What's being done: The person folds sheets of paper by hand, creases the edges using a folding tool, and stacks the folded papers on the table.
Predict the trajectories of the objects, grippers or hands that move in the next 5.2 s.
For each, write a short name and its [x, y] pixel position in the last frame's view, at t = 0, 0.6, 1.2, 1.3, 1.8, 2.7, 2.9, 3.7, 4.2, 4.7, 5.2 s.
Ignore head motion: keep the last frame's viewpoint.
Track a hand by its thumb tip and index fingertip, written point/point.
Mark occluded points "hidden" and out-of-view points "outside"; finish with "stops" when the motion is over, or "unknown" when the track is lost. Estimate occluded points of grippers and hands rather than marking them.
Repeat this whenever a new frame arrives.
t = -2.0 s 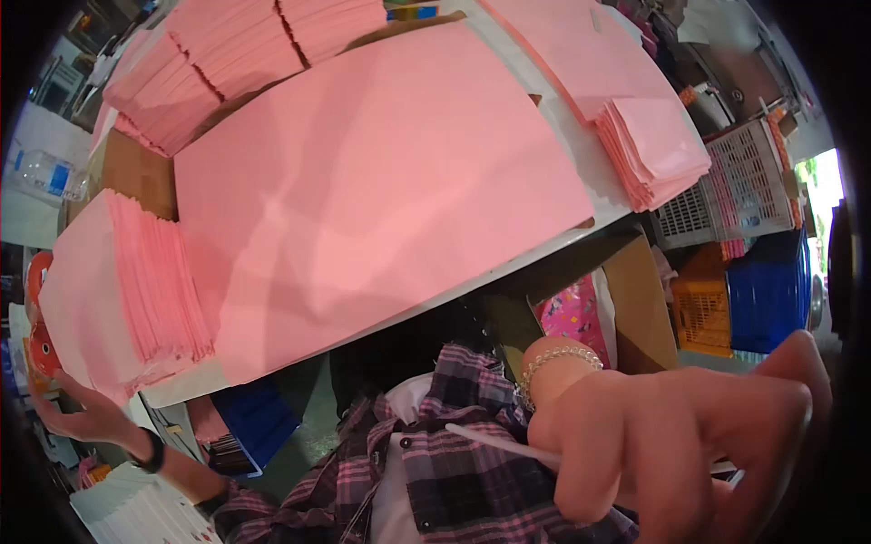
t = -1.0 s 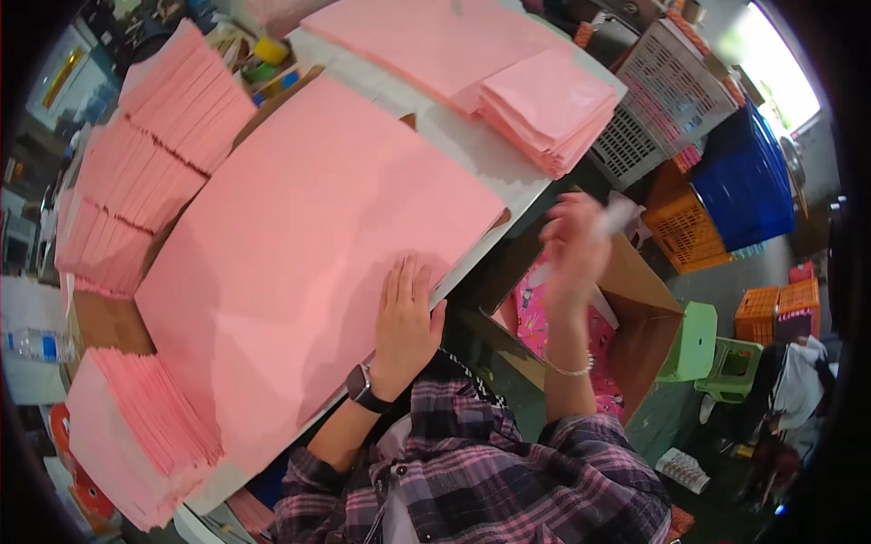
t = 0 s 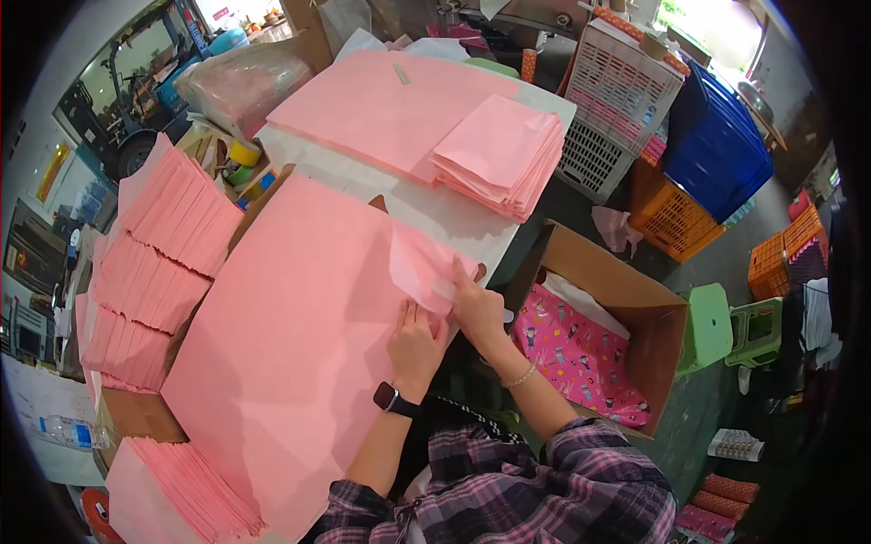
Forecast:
white folding tool: [449, 290] [467, 284] [466, 273] [427, 286] [326, 423] [300, 490] [311, 491] [310, 497] [247, 385] [312, 420] [395, 453]
pink paper sheet: [313, 333] [313, 335] [307, 337] [301, 342] [292, 366] [282, 385] [283, 386] [285, 390] [282, 396] [292, 401] [290, 392]
left hand: [440, 321]/[424, 306] [432, 315]/[420, 301] [441, 330]/[420, 296] [419, 336]/[400, 303] [268, 491]/[239, 474] [247, 485]/[228, 472] [253, 481]/[233, 468] [252, 481]/[232, 471] [256, 467]/[229, 473] [251, 468]/[232, 470] [248, 469]/[235, 471]
right hand: [455, 296]/[461, 261] [448, 283]/[458, 259] [447, 275]/[462, 275] [425, 291]/[435, 283] [328, 410]/[320, 407] [294, 511]/[283, 505] [292, 516]/[282, 510] [293, 524]/[283, 517] [249, 389]/[246, 387] [212, 286]/[211, 286] [410, 448]/[401, 452]

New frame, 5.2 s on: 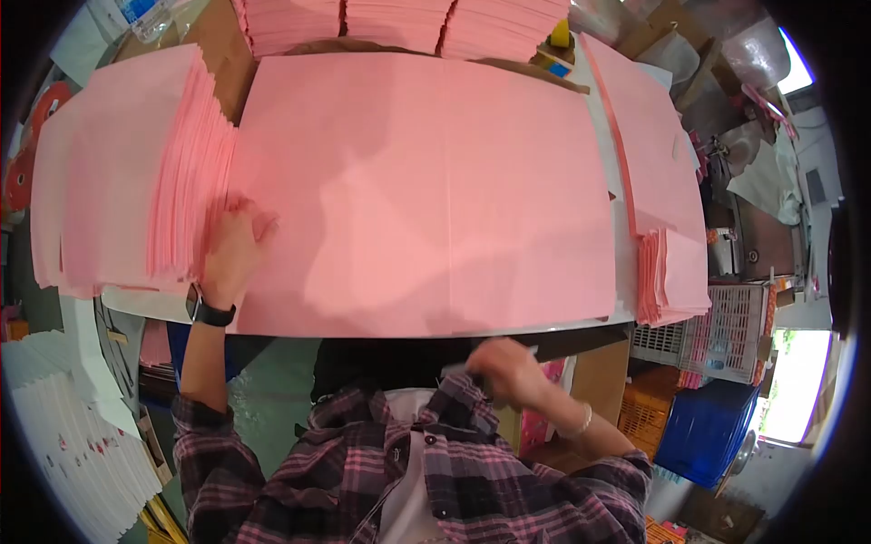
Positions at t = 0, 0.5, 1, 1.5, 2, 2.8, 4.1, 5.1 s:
white folding tool: [459, 370] [459, 326] [563, 378] [543, 297] [525, 239] [524, 234] hidden hidden
pink paper sheet: [347, 190] [346, 195] [395, 326] [400, 183] [394, 194] [396, 185] [423, 193] [391, 196]
left hand: [275, 222]/[253, 207] [271, 218]/[255, 210] [326, 340]/[351, 301] [268, 233]/[284, 229] [291, 229]/[294, 229] [277, 201]/[267, 198] [431, 220]/[387, 218] [426, 283]/[400, 221]
right hand: [476, 379]/[468, 375] [456, 337]/[451, 310] [538, 377]/[532, 365] [524, 149]/[501, 166] [500, 242]/[503, 248] [499, 233]/[503, 241] [448, 280]/[450, 273] [502, 279]/[491, 264]

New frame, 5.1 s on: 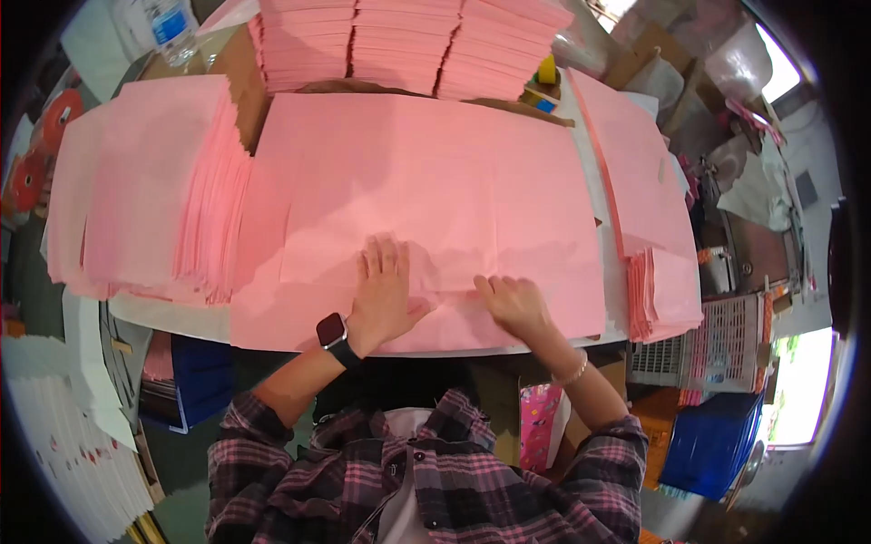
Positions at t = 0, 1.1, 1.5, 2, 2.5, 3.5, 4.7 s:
pink paper sheet: [392, 224] [398, 239] [395, 239] [398, 239] [398, 239] [407, 241] [375, 264]
left hand: [424, 303]/[401, 246] [353, 255]/[352, 286] [350, 259]/[336, 266] [350, 261]/[340, 216] [351, 263]/[343, 216] [344, 281]/[341, 224] [389, 312]/[400, 310]
right hand: [494, 300]/[484, 286] [489, 258]/[492, 255] [482, 258]/[487, 254] [483, 260]/[490, 260] [483, 258]/[489, 259] [374, 335]/[370, 328] [426, 350]/[419, 322]

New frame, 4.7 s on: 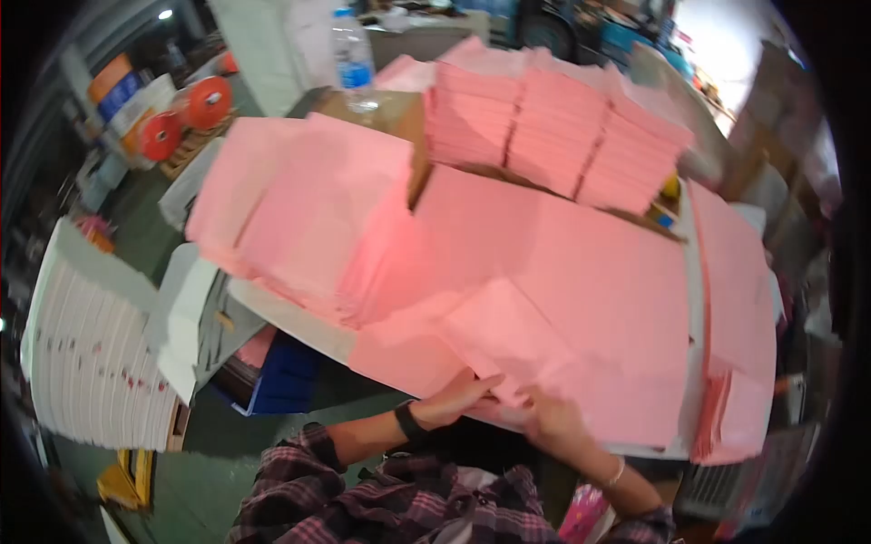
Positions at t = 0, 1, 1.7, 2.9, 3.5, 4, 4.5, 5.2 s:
white folding tool: hidden hidden [607, 465] [624, 480] [654, 428] [652, 435] [651, 434] [671, 451]
pink paper sheet: [504, 337] [245, 182] [451, 232] stops
pink paper sheet: [558, 279] [558, 279] [558, 279] [558, 279] [640, 364] [639, 365] [636, 363] [648, 367]
left hand: [498, 380]/[506, 382] [216, 174]/[215, 177] [534, 401]/[551, 369] [639, 442]/[657, 413] [630, 447]/[657, 411] [635, 441]/[645, 417] [635, 436]/[641, 423] [636, 449]/[662, 420]
right hand: [518, 420]/[520, 395] [519, 423]/[524, 410] [603, 466]/[610, 453] [623, 474]/[615, 470] [649, 437]/[672, 432] [651, 439]/[670, 436] [650, 435]/[665, 435] [666, 438]/[649, 441]

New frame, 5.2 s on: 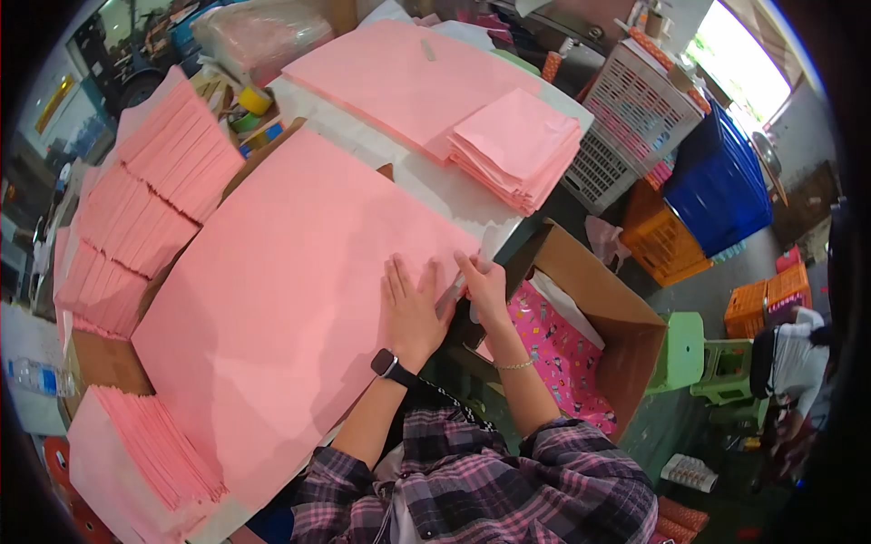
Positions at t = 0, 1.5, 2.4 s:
pink paper sheet: [299, 299] [248, 355] [246, 357]
left hand: [447, 298]/[430, 258] [214, 456]/[195, 438] [217, 457]/[201, 441]
right hand: [462, 254]/[457, 272] [264, 480]/[255, 473] [253, 490]/[241, 481]

